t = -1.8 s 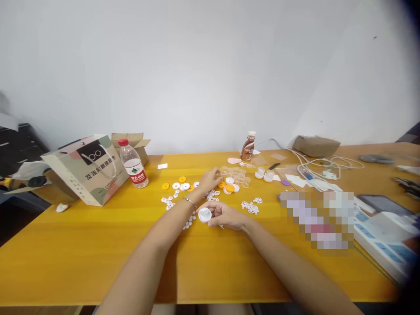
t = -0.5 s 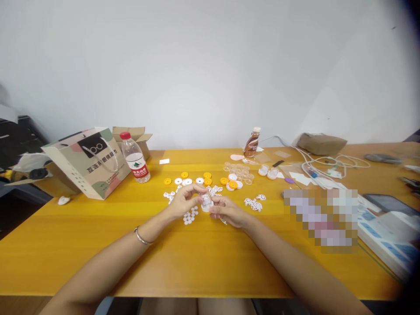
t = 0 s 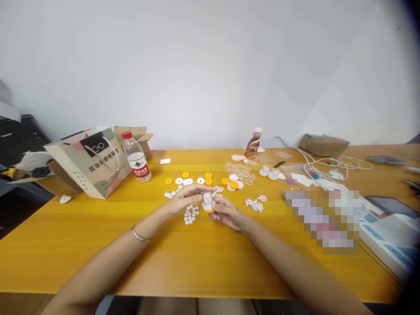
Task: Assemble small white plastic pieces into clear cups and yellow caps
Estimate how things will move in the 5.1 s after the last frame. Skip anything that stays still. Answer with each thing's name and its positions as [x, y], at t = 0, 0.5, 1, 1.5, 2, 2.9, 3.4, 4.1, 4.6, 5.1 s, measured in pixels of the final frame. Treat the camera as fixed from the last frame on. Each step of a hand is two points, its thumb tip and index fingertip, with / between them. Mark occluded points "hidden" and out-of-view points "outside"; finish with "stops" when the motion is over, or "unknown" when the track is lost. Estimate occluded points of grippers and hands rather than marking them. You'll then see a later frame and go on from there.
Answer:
clear plastic cup: [207, 199] [204, 206] [204, 206] [203, 206] [203, 207] [207, 200] stops
left hand: [204, 198]/[212, 190] [205, 197]/[201, 200] [205, 200]/[203, 202] [203, 204]/[207, 201] [202, 205]/[206, 202] [205, 194]/[210, 188] [203, 190]/[204, 189] [204, 194]/[206, 190] [204, 193]/[206, 187] [205, 196]/[203, 192]
right hand: [212, 206]/[207, 207] [202, 210]/[199, 206] [201, 212]/[198, 209] [205, 213]/[203, 215] [205, 212]/[205, 215] [210, 206]/[208, 208] [206, 206]/[205, 207] [206, 205]/[203, 206] stops

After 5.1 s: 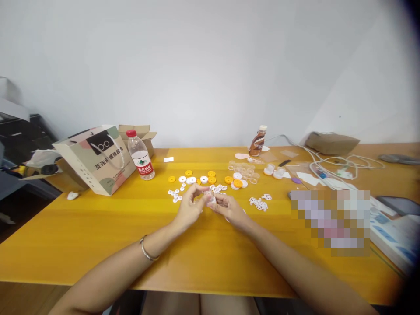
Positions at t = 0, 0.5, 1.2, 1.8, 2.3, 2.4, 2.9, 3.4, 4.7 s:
yellow cap with stacked white pieces: [211, 199] [209, 202] [208, 203] [210, 205] [279, 176] [280, 176] [283, 172] [282, 180] [282, 180]
clear plastic cup: [210, 197] [208, 199] [207, 201] [210, 201] [279, 174] [280, 173] [283, 171] [282, 177] [282, 177]
round yellow cap: [172, 179] [172, 179] [172, 179] [172, 179] [172, 179] [172, 179] [172, 179] [172, 179] [190, 188]
small white plastic disc: hidden hidden hidden hidden hidden hidden hidden [196, 202] [211, 228]
left hand: [210, 194]/[207, 190] [205, 198]/[213, 191] [207, 200]/[203, 199] [212, 207]/[211, 196] [180, 170]/[182, 175] [180, 170]/[181, 176] [169, 190]/[173, 189] [196, 199]/[195, 201] [189, 193]/[188, 186]
right hand: [209, 204]/[206, 204] [207, 206]/[202, 204] [206, 207]/[201, 200] [210, 208]/[207, 206] [273, 179]/[279, 178] [276, 181]/[283, 181] [273, 166]/[288, 164] [247, 171]/[251, 166] [238, 177]/[237, 178]

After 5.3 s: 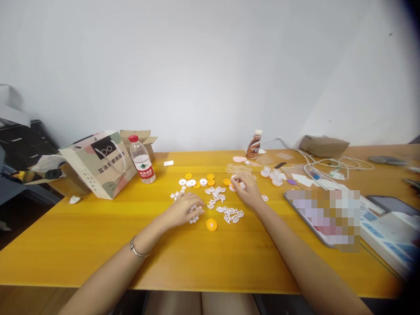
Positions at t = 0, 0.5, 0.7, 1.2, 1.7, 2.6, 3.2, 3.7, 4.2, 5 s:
round yellow cap: [211, 225] [212, 224] [211, 224] [209, 224] [210, 222] [211, 220] [211, 220] [212, 220] [208, 208] [208, 200]
left hand: [203, 212]/[205, 208] [195, 202]/[194, 204] [196, 202]/[194, 205] [197, 203]/[194, 205] [194, 204]/[193, 204] [209, 222]/[210, 221] [209, 221]/[209, 222] [210, 223]/[207, 222] [204, 209]/[204, 208] [189, 206]/[193, 205]
right hand: [232, 181]/[232, 184] [217, 232]/[215, 219] [215, 233]/[212, 222] [212, 232]/[209, 223] [212, 229]/[209, 221] [211, 228]/[213, 220] [211, 228]/[211, 220] [211, 228]/[211, 221] [206, 213]/[204, 205] [207, 205]/[206, 195]

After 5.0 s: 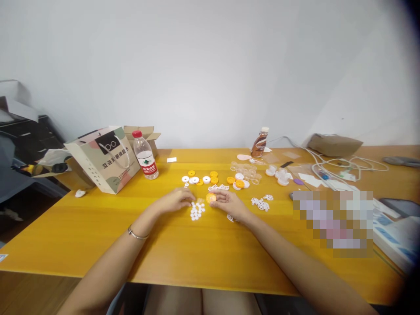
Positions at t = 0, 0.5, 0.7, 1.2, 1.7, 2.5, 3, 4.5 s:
left hand: [191, 203]/[195, 202] [194, 202]/[194, 203] [192, 200]/[190, 202] [192, 198]/[193, 199] [201, 201]/[198, 201] [209, 203]/[207, 199] [210, 204]/[206, 203] [199, 202]/[198, 202]

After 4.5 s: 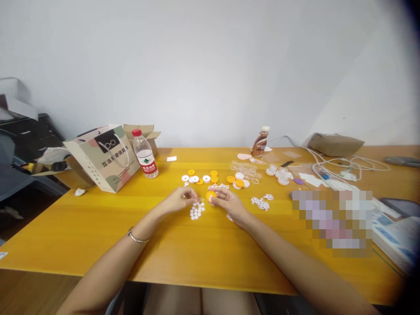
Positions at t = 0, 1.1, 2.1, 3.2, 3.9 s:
left hand: [199, 201]/[198, 201] [193, 205]/[192, 205] [188, 203]/[191, 205] [200, 199]/[204, 198] [203, 200]/[204, 201]
right hand: [211, 198]/[209, 190] [209, 202]/[207, 192] [208, 204]/[205, 193] [209, 203]/[212, 196] [207, 206]/[208, 200]

